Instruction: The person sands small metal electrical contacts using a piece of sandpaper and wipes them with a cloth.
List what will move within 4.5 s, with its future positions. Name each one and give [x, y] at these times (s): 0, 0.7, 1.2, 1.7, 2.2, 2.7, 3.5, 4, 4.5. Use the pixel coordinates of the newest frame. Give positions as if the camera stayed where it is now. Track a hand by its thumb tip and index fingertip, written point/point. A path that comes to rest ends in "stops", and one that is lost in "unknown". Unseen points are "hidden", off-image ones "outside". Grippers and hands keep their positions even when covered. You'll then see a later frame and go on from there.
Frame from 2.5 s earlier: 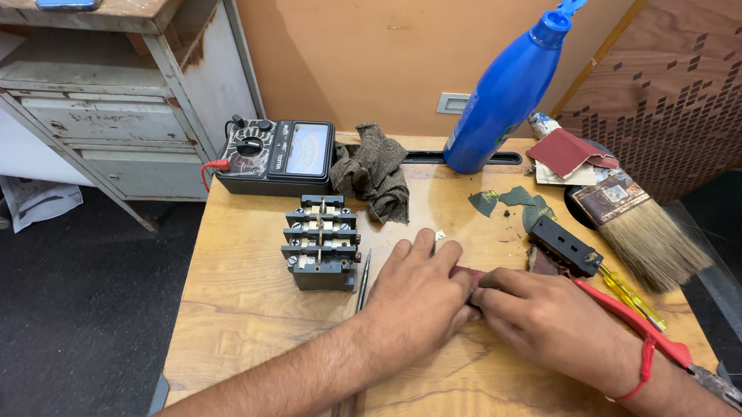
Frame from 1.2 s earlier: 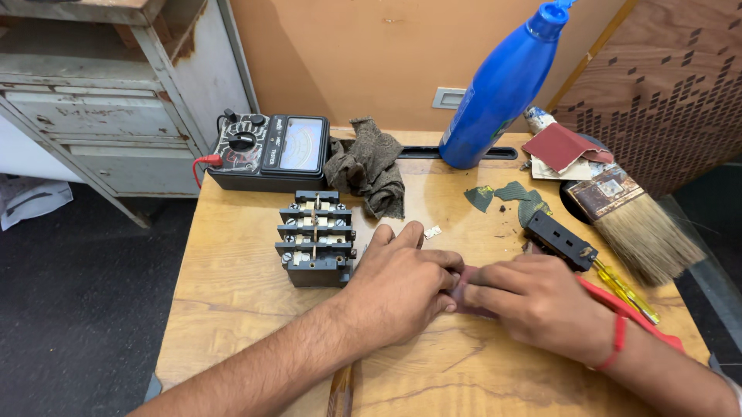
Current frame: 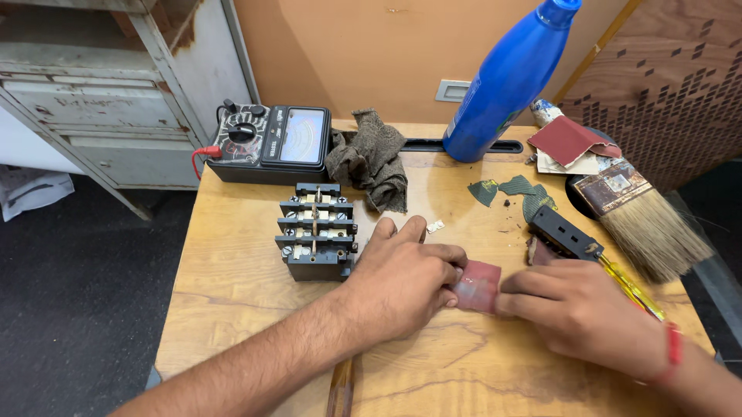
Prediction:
right hand: [535, 325]/[499, 304] [525, 306]/[524, 302] [528, 282]/[512, 280] [479, 303]/[472, 294] [492, 312]/[461, 295] [513, 325]/[475, 303] [517, 322]/[475, 296] [519, 286]/[513, 277] [532, 277]/[515, 275]

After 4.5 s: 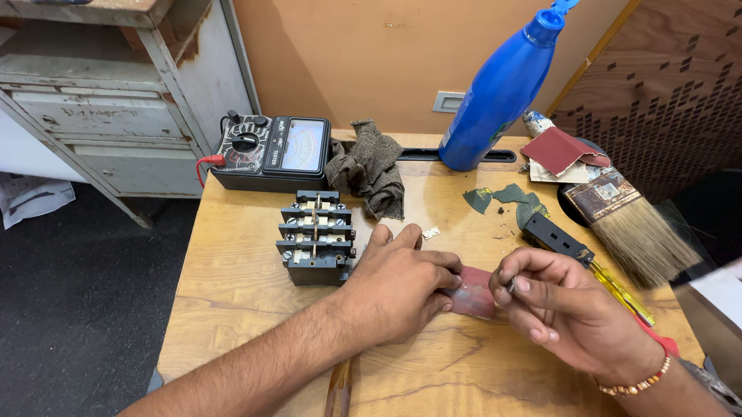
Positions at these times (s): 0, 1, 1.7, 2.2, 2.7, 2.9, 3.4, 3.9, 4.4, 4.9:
small round metal contact: [511, 286] [475, 288] hidden hidden hidden hidden hidden hidden hidden hidden
right hand: [526, 283]/[510, 281] [490, 297]/[495, 283] [484, 318]/[469, 303] [488, 305]/[451, 295] [493, 318]/[481, 308] [484, 306]/[492, 301] [494, 319]/[494, 304] [522, 330]/[502, 310] [514, 324]/[496, 303] [490, 317]/[486, 303]

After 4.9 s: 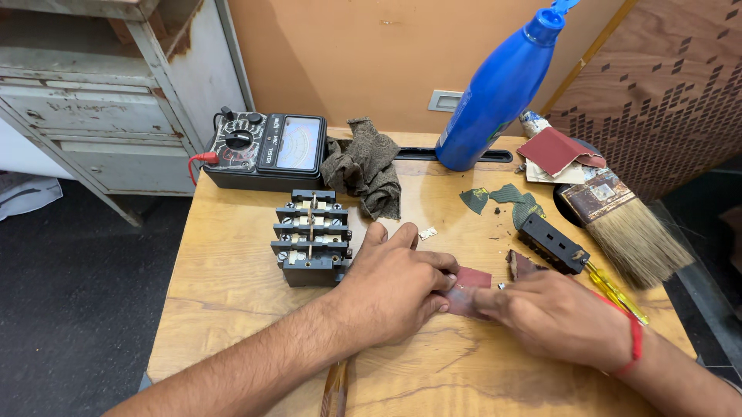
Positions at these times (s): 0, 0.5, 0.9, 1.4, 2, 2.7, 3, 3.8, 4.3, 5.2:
right hand: [489, 317]/[485, 302] [493, 315]/[493, 305] [498, 323]/[495, 308] [538, 279]/[567, 268] [534, 277]/[555, 264] [494, 325]/[494, 309] [498, 321]/[490, 303] [485, 324]/[488, 306] [481, 310]/[496, 306] [534, 280]/[558, 269]

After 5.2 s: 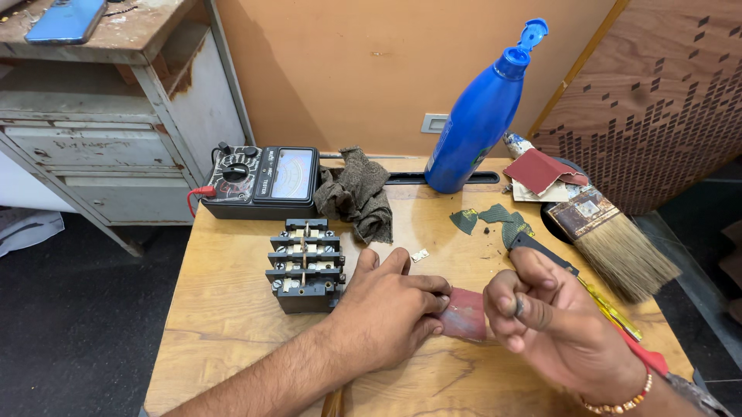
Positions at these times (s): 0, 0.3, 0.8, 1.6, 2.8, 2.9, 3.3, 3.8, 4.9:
small worn red sandpaper piece: [464, 314] [464, 313] [464, 313] [458, 298] [468, 327] [475, 323] [483, 317] [465, 318] [459, 281]
small round metal contact: [517, 306] [512, 327] [506, 340] [476, 307] [445, 279] [445, 279] [462, 309] hidden hidden
left hand: [436, 333]/[437, 314] [437, 334]/[439, 313] [437, 333]/[438, 315] [464, 312]/[459, 312] [440, 284]/[436, 290] [437, 285]/[434, 295] [448, 309]/[455, 321] [447, 327]/[435, 332] [460, 292]/[448, 309]
right hand: [520, 300]/[544, 288] [521, 324]/[556, 299] [525, 336]/[599, 340] [494, 304]/[520, 295] [488, 334]/[498, 316] [503, 339]/[504, 319] [505, 329]/[499, 334] [479, 337]/[484, 328] [477, 292]/[458, 272]

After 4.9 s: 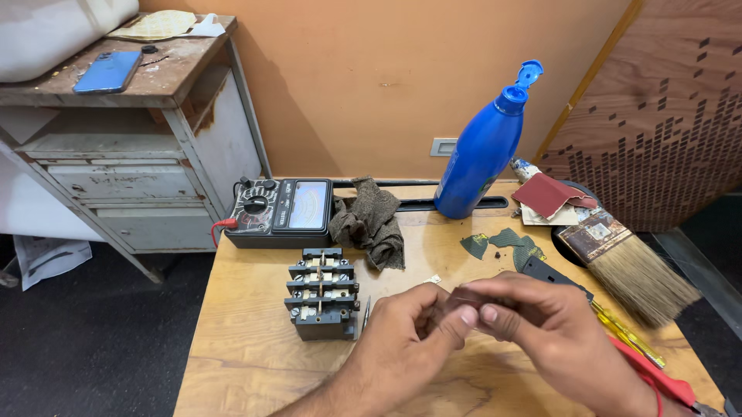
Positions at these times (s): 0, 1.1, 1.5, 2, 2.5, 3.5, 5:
small worn red sandpaper piece: [468, 302] [455, 306] [503, 293] [496, 300] [509, 311] [501, 292] [476, 284]
small round metal contact: hidden hidden hidden [436, 333] [451, 322] [494, 292] [469, 294]
left hand: [469, 314]/[457, 331] [449, 304]/[458, 324] [435, 335]/[434, 317] [427, 342]/[421, 331] [431, 339]/[433, 332] [481, 299]/[491, 287] [465, 301]/[467, 293]
right hand: [486, 314]/[467, 294] [466, 322]/[471, 311] [516, 290]/[509, 293] [506, 297]/[507, 299] [514, 291]/[496, 297] [510, 307]/[522, 300] [487, 298]/[490, 292]

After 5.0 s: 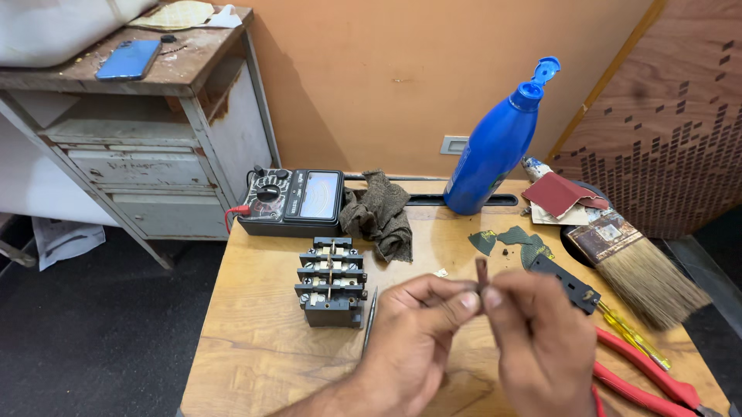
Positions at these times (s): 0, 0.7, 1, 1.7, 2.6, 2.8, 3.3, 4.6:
small worn red sandpaper piece: [483, 281] [534, 295] [504, 296] [487, 297] [484, 308] [486, 299] [485, 293] [481, 300]
left hand: [472, 298]/[474, 290] [460, 288]/[475, 270] [466, 294]/[469, 273] [471, 301]/[478, 289] [466, 300]/[466, 292] [473, 311]/[467, 299] [473, 312]/[469, 303] [469, 307]/[462, 301]
right hand: [494, 296]/[497, 290] [548, 296]/[538, 248] [511, 312]/[513, 278] [497, 309]/[500, 290] [495, 314]/[499, 302] [498, 309]/[501, 293] [499, 297]/[497, 280] [489, 303]/[490, 285]

